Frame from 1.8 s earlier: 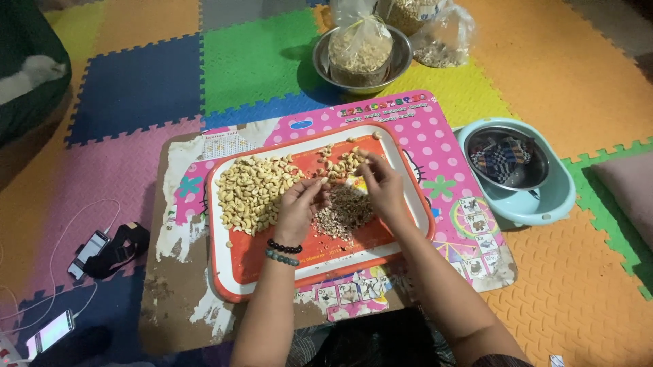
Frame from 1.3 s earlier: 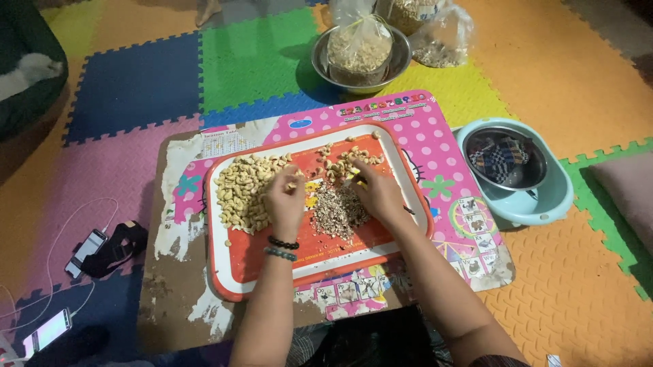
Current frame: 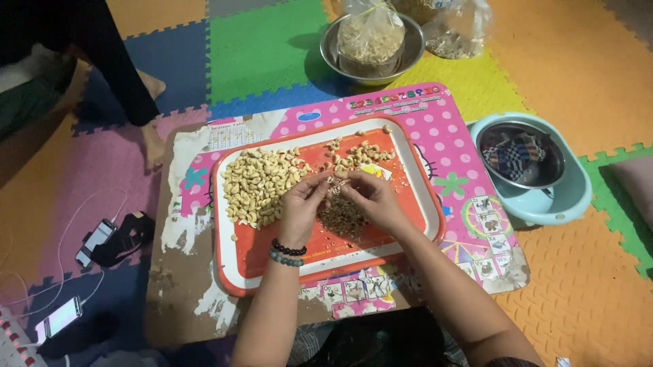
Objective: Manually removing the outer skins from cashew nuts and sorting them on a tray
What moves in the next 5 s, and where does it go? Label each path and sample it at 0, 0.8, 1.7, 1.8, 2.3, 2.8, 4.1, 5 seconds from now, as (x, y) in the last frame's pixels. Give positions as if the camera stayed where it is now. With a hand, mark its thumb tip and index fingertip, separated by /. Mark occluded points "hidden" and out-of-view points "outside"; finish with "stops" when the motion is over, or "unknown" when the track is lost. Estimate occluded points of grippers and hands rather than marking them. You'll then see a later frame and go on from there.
left hand: (327, 181)/(329, 175) (326, 173)/(328, 159) (337, 182)/(335, 177) (339, 185)/(336, 177) (336, 187)/(333, 179) (337, 188)/(335, 178) (333, 184)/(332, 174) (329, 184)/(327, 174)
right hand: (343, 189)/(341, 176) (364, 168)/(363, 161) (344, 183)/(344, 173) (343, 184)/(342, 175) (344, 186)/(342, 178) (343, 186)/(340, 177) stops

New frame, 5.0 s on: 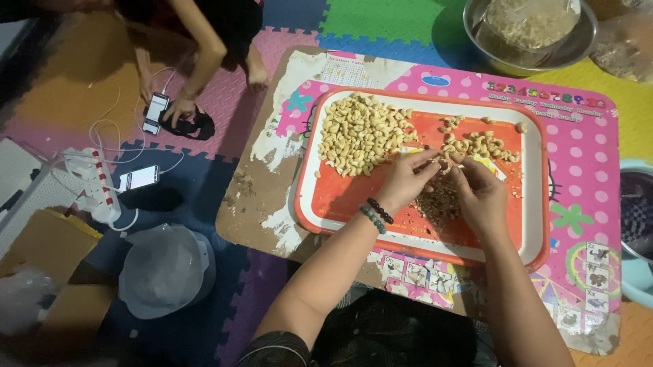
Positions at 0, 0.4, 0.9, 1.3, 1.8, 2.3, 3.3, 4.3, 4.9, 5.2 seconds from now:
left hand: (437, 164)/(437, 152) (439, 162)/(439, 157) (437, 159)/(440, 155) (440, 163)/(440, 155) (444, 164)/(442, 156) (443, 166)/(439, 156) (434, 167)/(432, 157) (399, 138)/(370, 129) (422, 162)/(424, 148) (431, 161)/(427, 152)
right hand: (456, 172)/(458, 157) (451, 172)/(452, 158) (454, 172)/(456, 158) (456, 171)/(459, 156) (454, 175)/(456, 158) (455, 174)/(457, 158) (447, 175)/(453, 158) (481, 164)/(496, 142) (448, 160)/(455, 133) (433, 165)/(450, 139)

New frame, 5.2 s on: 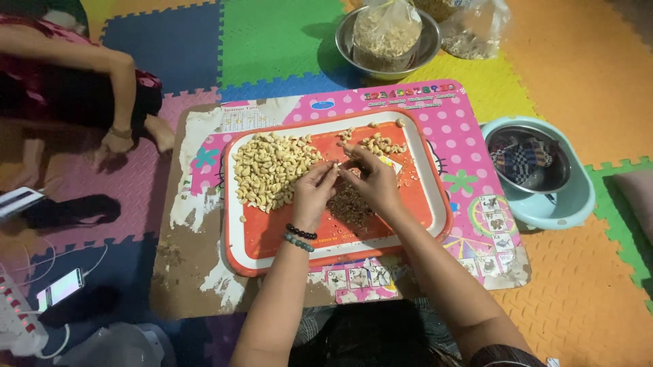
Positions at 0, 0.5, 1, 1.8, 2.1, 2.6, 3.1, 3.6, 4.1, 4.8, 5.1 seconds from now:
left hand: (337, 169)/(333, 163) (333, 169)/(334, 163) (337, 171)/(337, 165) (338, 173)/(336, 165) (339, 170)/(339, 167) (331, 169)/(335, 164) (337, 168)/(335, 163) (336, 168)/(336, 166) (331, 167)/(337, 173) (336, 174)/(330, 163) (309, 164)/(296, 148)
right hand: (339, 172)/(344, 146) (345, 175)/(341, 158) (341, 177)/(343, 165) (347, 177)/(345, 170) (348, 175)/(344, 172) (341, 176)/(340, 158) (345, 175)/(343, 171) (344, 179)/(343, 169) (348, 174)/(345, 165) (344, 177)/(344, 169) (386, 156)/(390, 133)

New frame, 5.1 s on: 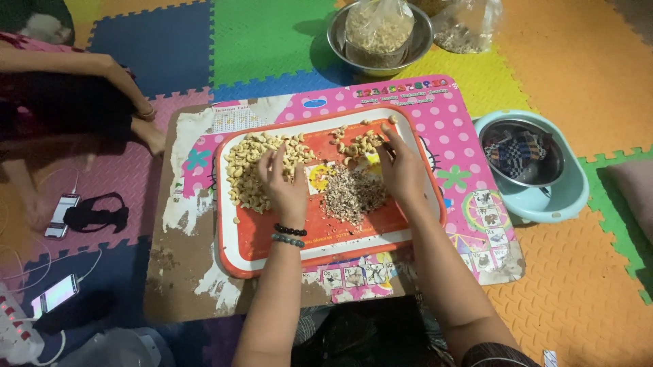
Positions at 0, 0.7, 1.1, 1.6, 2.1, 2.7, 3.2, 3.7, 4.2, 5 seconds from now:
cashew nut: hidden (347, 162) (341, 164) (332, 167) stops
left hand: (300, 162)/(287, 146) (335, 177)/(336, 164) (336, 174)/(334, 166) (328, 169)/(328, 163) (324, 167)/(326, 164) (324, 165)/(329, 168) stops
right hand: (378, 151)/(381, 128) (345, 167)/(355, 136) (343, 163)/(348, 142) (336, 174)/(337, 164) (335, 176)/(333, 166) (337, 177)/(334, 166) (335, 180)/(335, 167) (336, 176)/(336, 169) (335, 177)/(336, 168) (340, 171)/(337, 165)

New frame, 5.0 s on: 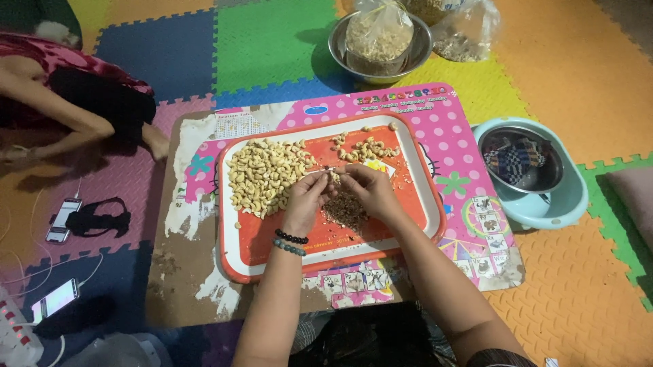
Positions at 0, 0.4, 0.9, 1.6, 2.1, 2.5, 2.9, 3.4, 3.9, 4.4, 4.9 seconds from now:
small dark-handled peeling knife: hidden hidden hidden (414, 188) (400, 187) hidden hidden hidden hidden (395, 200) hidden
left hand: (325, 175)/(331, 174) (331, 178)/(327, 171) (308, 171)/(303, 162) (331, 182)/(332, 169) (330, 178)/(334, 174) (328, 177)/(327, 167) (332, 176)/(328, 164) (319, 170)/(321, 166) stops
right hand: (341, 176)/(338, 171) (344, 174)/(341, 166) (366, 156)/(367, 145) (362, 170)/(357, 147) (339, 184)/(338, 151) (347, 172)/(344, 152) (340, 180)/(335, 164) (335, 183)/(333, 171) (336, 185)/(332, 171) (340, 182)/(332, 178) (333, 186)/(330, 173)

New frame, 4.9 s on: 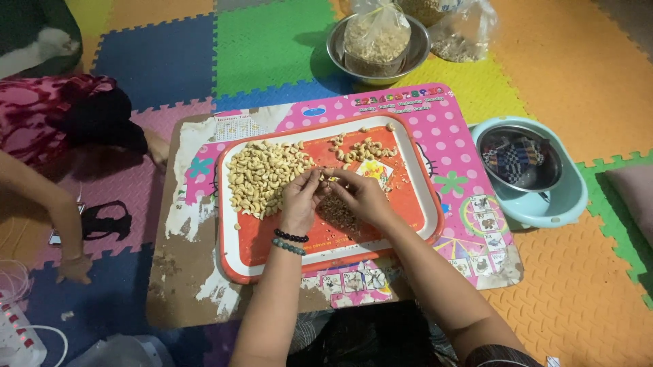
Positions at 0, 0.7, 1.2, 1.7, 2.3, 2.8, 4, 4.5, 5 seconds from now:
left hand: (316, 170)/(321, 170) (322, 175)/(323, 169) (323, 178)/(324, 173) (325, 175)/(321, 165) (326, 174)/(322, 169) (328, 176)/(323, 171) (329, 176)/(324, 172) (330, 178)/(325, 173) (321, 173)/(320, 168)
right hand: (332, 187)/(329, 173) (333, 180)/(332, 168) (340, 179)/(333, 175) (335, 178)/(331, 168) (334, 178)/(331, 167) (334, 179)/(332, 165) (336, 176)/(336, 170) (342, 176)/(336, 171) (334, 183)/(330, 175)

